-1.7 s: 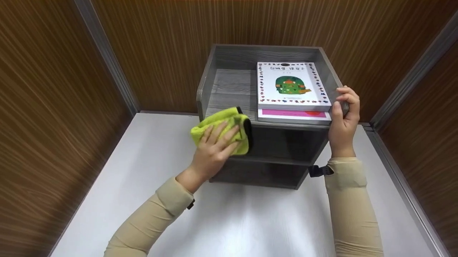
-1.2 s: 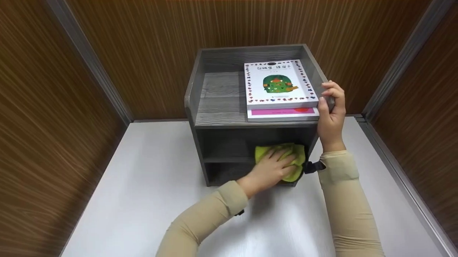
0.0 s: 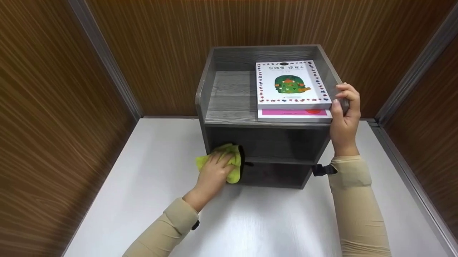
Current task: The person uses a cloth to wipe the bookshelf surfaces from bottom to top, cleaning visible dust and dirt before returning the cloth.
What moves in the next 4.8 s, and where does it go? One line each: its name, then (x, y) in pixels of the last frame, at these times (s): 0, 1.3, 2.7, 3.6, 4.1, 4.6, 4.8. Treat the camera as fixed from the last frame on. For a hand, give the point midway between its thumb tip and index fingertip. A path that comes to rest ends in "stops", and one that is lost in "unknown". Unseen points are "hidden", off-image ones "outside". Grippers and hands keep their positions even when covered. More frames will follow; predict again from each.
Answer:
yellow-green cleaning cloth: (223, 163) (292, 165) (292, 167) (271, 164) (224, 163) (227, 186) (227, 186)
left hand: (236, 165) (310, 171) (308, 170) (285, 171) (238, 170) (239, 190) (238, 191)

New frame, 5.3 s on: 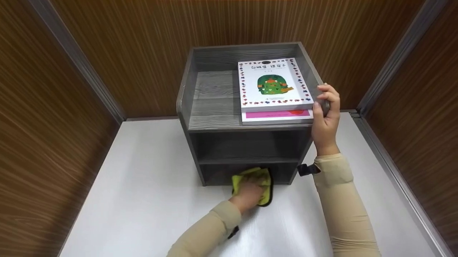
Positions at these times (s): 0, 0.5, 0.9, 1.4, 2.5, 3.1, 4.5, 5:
yellow-green cleaning cloth: (253, 186) (272, 186) (266, 186) (230, 186) (236, 195) (252, 194) (277, 176) (338, 109)
left hand: (267, 189) (290, 187) (281, 189) (243, 188) (240, 193) (252, 192) (192, 100) (193, 101)

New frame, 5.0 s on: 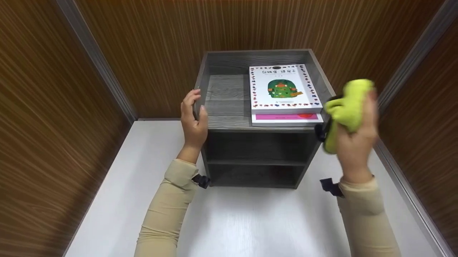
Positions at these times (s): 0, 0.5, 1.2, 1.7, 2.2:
yellow-green cleaning cloth: (346, 113) (320, 147) (298, 197) (306, 179) (331, 138)
right hand: (359, 106) (330, 139) (305, 183) (316, 165) (339, 131)

